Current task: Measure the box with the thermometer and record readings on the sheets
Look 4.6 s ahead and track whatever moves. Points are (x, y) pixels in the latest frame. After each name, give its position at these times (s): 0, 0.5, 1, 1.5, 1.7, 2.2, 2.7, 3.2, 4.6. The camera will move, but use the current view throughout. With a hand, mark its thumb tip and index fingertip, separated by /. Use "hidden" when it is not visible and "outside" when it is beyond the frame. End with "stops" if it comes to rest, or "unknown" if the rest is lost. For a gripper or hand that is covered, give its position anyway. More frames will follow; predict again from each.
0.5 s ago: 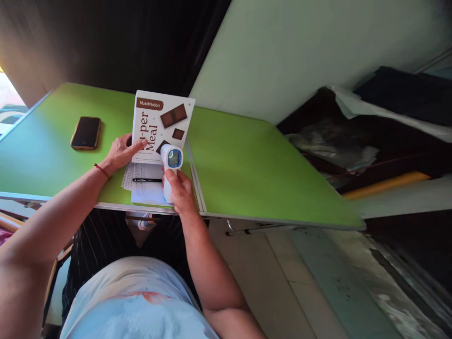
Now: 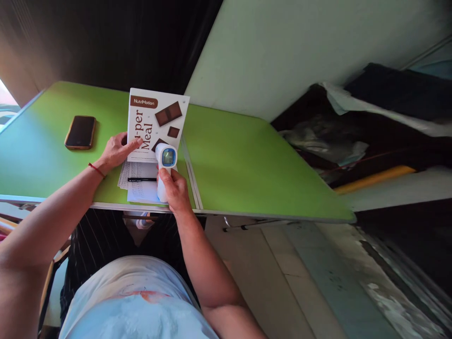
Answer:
white and blue infrared thermometer: (165, 167) (167, 167) (166, 170) (169, 170) (185, 169) (189, 173) (195, 178) stops
black pen: (143, 179) (143, 179) (143, 179) (143, 179) (143, 179) (143, 179) (143, 179) (194, 158) (175, 207)
left hand: (144, 138)/(139, 143) (146, 146)/(140, 141) (146, 146)/(139, 141) (146, 147)/(138, 141) (146, 147)/(136, 139) (142, 150)/(132, 132) unknown
right hand: (159, 168)/(159, 181) (160, 170)/(159, 183) (157, 173)/(164, 185) (159, 178)/(162, 183) (177, 177)/(183, 169) (186, 180)/(190, 172) (163, 181)/(158, 177) (168, 176)/(168, 176) (148, 201)/(149, 205)

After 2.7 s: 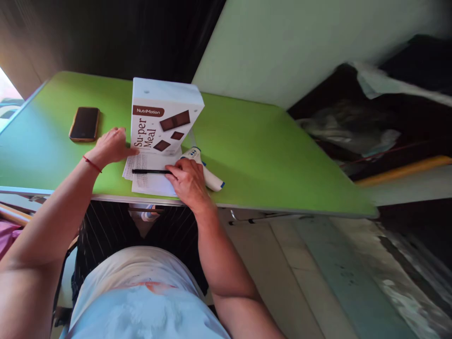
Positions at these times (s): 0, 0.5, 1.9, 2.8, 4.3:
black pen: (153, 171) (202, 149) (181, 200) (183, 198) (188, 199)
right hand: (168, 173)/(163, 170) (173, 169)/(173, 168) (152, 194)/(154, 198) (154, 193)/(156, 198) (158, 193)/(159, 198)

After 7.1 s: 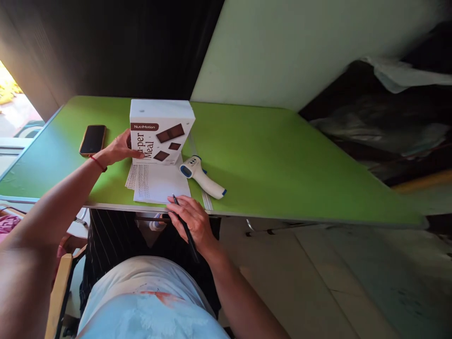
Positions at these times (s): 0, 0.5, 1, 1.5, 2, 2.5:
white Super Meal box: (160, 131) (160, 121) (160, 113) stops
black pen: (186, 229) (184, 227) (185, 226) (188, 224) (189, 217) (199, 216)
right hand: (171, 211)/(162, 206) (171, 211)/(163, 207) (172, 212)/(165, 209) (173, 209)/(165, 206) (170, 210)/(166, 204) (178, 215)/(171, 206)

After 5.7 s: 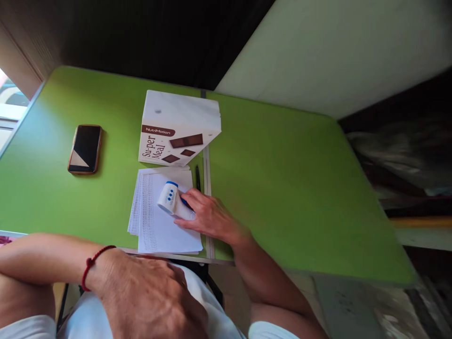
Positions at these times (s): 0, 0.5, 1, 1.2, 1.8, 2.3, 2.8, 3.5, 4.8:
white Super Meal box: (177, 127) (177, 127) (177, 127) (173, 128) (168, 129) (168, 126) (167, 126) (169, 125) (164, 115)
white and blue infrared thermometer: (176, 203) (176, 203) (175, 203) (175, 193) (174, 178) (173, 175) (174, 174) (180, 182) (216, 164)
right hand: (174, 218)/(177, 201) (174, 218)/(176, 201) (175, 214)/(177, 204) (175, 208)/(177, 198) (161, 184)/(163, 183) (159, 181)/(162, 188) (157, 178)/(160, 186) (157, 189)/(169, 195) (208, 168)/(215, 167)

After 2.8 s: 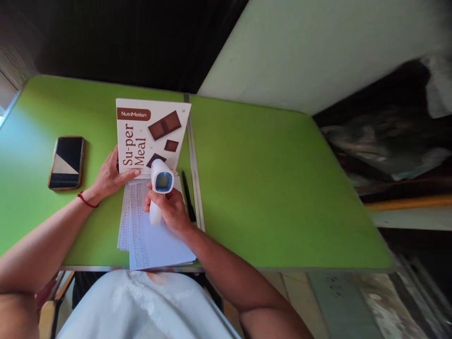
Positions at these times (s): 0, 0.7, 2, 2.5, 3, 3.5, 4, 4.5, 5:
white Super Meal box: (150, 137) (150, 136) (147, 125) (164, 127) stops
white and blue infrared thermometer: (160, 186) (166, 198) (203, 169) (197, 174) stops
black pen: (188, 196) (188, 196) (188, 196) (185, 192) (170, 190) (165, 184) stops
left hand: (142, 173)/(131, 151) (137, 169)/(132, 153) (132, 163)/(120, 144) (124, 163)/(118, 161) (137, 185)/(138, 183) stops
right hand: (144, 191)/(149, 197) (143, 204)/(158, 207) (196, 173)/(203, 171) (192, 185)/(186, 176) (169, 179)/(161, 179) (157, 186)/(161, 194) stops

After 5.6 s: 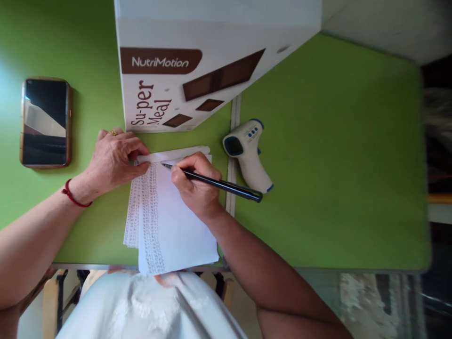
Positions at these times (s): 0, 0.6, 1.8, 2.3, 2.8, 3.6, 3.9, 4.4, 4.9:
white Super Meal box: (203, 58) (203, 58) (203, 58) (203, 58) (203, 58) (203, 58) (203, 58) (175, 45) (172, 58)
white and blue infrared thermometer: (248, 154) (248, 154) (248, 154) (248, 154) (248, 154) (248, 154) (248, 154) (240, 144) (270, 125)
black pen: (213, 182) (212, 181) (216, 180) (217, 181) (215, 179) (228, 191) (193, 189) (183, 194) (183, 194)
left hand: (142, 162)/(143, 160) (142, 162)/(143, 160) (142, 162)/(142, 160) (143, 163)/(143, 159) (143, 162)/(142, 159) (143, 161)/(142, 159) (133, 128)/(122, 127) (143, 120)/(124, 85) (130, 110)/(128, 101)
right hand: (172, 166)/(177, 175) (173, 165)/(177, 173) (177, 164)/(181, 174) (177, 165)/(181, 174) (176, 163)/(180, 173) (187, 165)/(186, 166) (199, 170)/(174, 164) (216, 159)/(225, 141) (234, 139)/(233, 138)

